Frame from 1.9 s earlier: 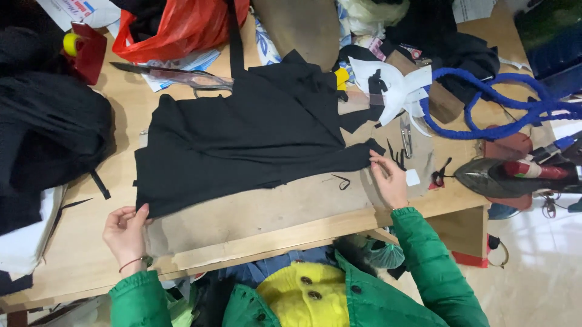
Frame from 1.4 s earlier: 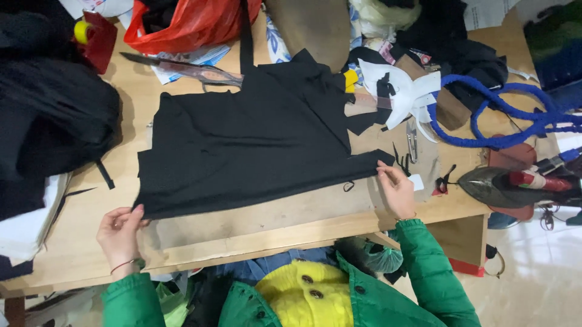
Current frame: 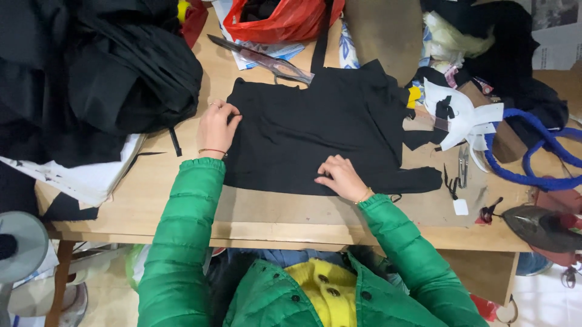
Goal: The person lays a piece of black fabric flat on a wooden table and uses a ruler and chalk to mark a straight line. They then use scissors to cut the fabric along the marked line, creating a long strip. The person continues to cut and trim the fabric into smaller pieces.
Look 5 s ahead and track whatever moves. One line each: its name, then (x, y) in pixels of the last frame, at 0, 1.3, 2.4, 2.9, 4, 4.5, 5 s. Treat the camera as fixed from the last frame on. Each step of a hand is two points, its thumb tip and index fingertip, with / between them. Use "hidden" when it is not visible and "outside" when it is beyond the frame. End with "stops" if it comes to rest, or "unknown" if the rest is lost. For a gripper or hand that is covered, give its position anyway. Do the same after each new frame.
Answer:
black fabric piece: (318, 134) (329, 135) (329, 132) stops
thin black fabric scrap: (396, 197) (396, 197) (396, 197) (396, 197) (393, 193) (424, 191) (455, 189)
left hand: (238, 118)/(236, 115) (327, 177)/(326, 169) (341, 169)/(339, 167) (345, 170)/(344, 168) (383, 210)/(385, 184) (311, 200)/(298, 173) (264, 203)/(245, 179)
right hand: (317, 181)/(321, 175) (434, 183)/(438, 186) (410, 162)/(411, 157) (425, 182)/(429, 179) (394, 198)/(396, 198) (446, 189)/(459, 180) (246, 129)/(239, 118)

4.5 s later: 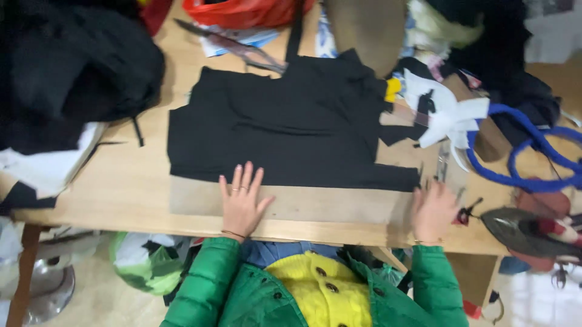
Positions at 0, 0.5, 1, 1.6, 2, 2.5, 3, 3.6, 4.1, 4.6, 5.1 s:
thin black fabric scrap: (397, 190) (432, 188) stops
left hand: (274, 198)/(262, 170) (226, 200)/(206, 175) (226, 200)/(206, 175) (222, 200)/(203, 176) (218, 196)/(191, 172) (218, 185)/(197, 163) (227, 167)/(213, 143) (296, 203)/(291, 173) (352, 213)/(353, 183) (367, 215)/(370, 188) (366, 217)/(370, 187)
right hand: (418, 189)/(431, 181) (209, 122)/(202, 111) (198, 114)/(200, 109) (196, 109)/(200, 104) (199, 94)/(203, 92) (216, 135)/(208, 127) (287, 181)/(291, 167) (376, 194)/(382, 184) (409, 207)/(419, 192) (403, 199)/(408, 181) (381, 203)/(387, 178)

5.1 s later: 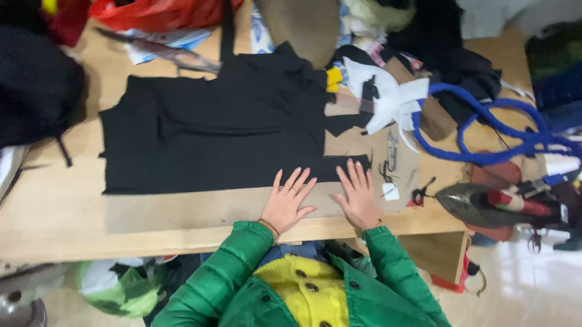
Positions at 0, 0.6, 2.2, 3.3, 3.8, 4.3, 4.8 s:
long clear ruler: (182, 56) (182, 56) (361, 92) hidden (248, 195) (340, 224) (363, 237)
left hand: (317, 210)/(317, 179) (163, 186)/(140, 166) (208, 198)/(175, 186) (139, 203)/(126, 188) (227, 189)/(228, 175) (335, 240)/(341, 211) (354, 216)/(356, 190)
right hand: (333, 194)/(336, 168) (337, 191)/(339, 167) (375, 94)/(384, 94) unknown

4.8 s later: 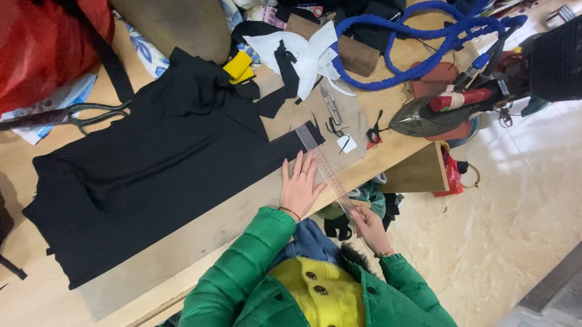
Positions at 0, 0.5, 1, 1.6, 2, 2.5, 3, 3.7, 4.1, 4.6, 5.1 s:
long clear ruler: (344, 198) (393, 236) (450, 208) (343, 204) (350, 199) (348, 198) (348, 197) (342, 193) (342, 192) (342, 188) (340, 186)
white tailor's chalk: (346, 144) (346, 144) (346, 144) (346, 144) (346, 144) (346, 144) (346, 144) (346, 144) (347, 143) (360, 151) (353, 218)
left hand: (326, 184)/(317, 159) (330, 184)/(320, 159) (357, 204)/(357, 177) (346, 207)/(339, 192) (326, 177)/(327, 158) (326, 177)/(322, 158) (328, 177)/(322, 159) (323, 164)/(310, 149) (309, 157)/(309, 146) (318, 159)/(311, 145) (322, 163)/(306, 139)
right hand: (351, 212)/(349, 213) (399, 196)/(394, 191) (474, 205)/(448, 189) (358, 213)/(353, 219) (355, 205)/(351, 210) (353, 202)/(349, 209) (354, 203)/(349, 208) (345, 146)/(357, 135) (342, 149)/(354, 139) (361, 154)/(367, 157) (358, 214)/(358, 220)

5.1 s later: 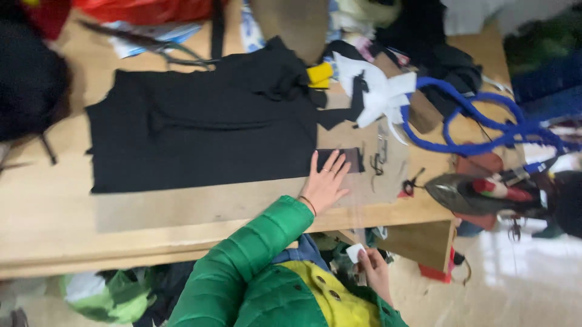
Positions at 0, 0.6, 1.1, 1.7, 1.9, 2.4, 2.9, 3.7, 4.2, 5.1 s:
long clear ruler: (356, 218) (193, 198) outside (101, 249) (106, 251) (112, 248) (113, 244) (117, 246) (116, 247) (114, 260)
white tailor's chalk: (356, 253) (249, 256) (212, 268) (203, 259) (204, 257) (184, 232) (130, 170) (103, 162) (106, 167) (229, 220)
left hand: (350, 189)/(347, 162) (182, 202)/(198, 200) outside (105, 250)/(97, 231) (106, 249)/(101, 230) (112, 244)/(111, 225) (116, 243)/(112, 224) (117, 247)/(114, 226) (119, 247)/(114, 225) (117, 269)/(102, 251)
right hand: (361, 251)/(358, 257) (260, 247)/(263, 251) (223, 254)/(227, 259) (215, 249)/(218, 253) (216, 248)/(218, 250) (196, 229)/(195, 222) (138, 163)/(142, 161) (117, 157)/(109, 152) (119, 163)/(114, 160) (240, 211)/(243, 212)

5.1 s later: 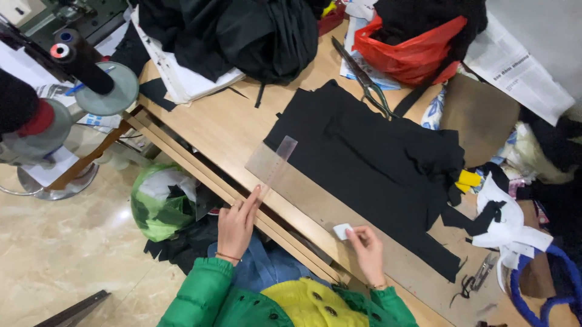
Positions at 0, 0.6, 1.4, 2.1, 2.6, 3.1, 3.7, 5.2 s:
long clear ruler: (257, 195) (308, 228) (319, 241) (320, 238) (321, 234) (322, 233) (321, 235) (269, 158)
white tailor's chalk: (343, 232) (353, 254) (361, 261) (362, 262) (377, 209) (358, 182) (372, 192) (332, 222)
left hand: (253, 203)/(256, 184) (304, 239)/(312, 221) (319, 244)/(324, 229) (323, 239)/(327, 225) (324, 237)/(329, 222) (324, 237)/(328, 222) (324, 237)/(328, 223) (232, 119)/(231, 120)
right hand: (349, 231)/(348, 233) (359, 253)/(358, 256) (367, 260)/(366, 261) (366, 262)/(367, 262) (381, 210)/(382, 210) (362, 183)/(364, 182) (376, 192)/(378, 191) (339, 223)/(339, 225)

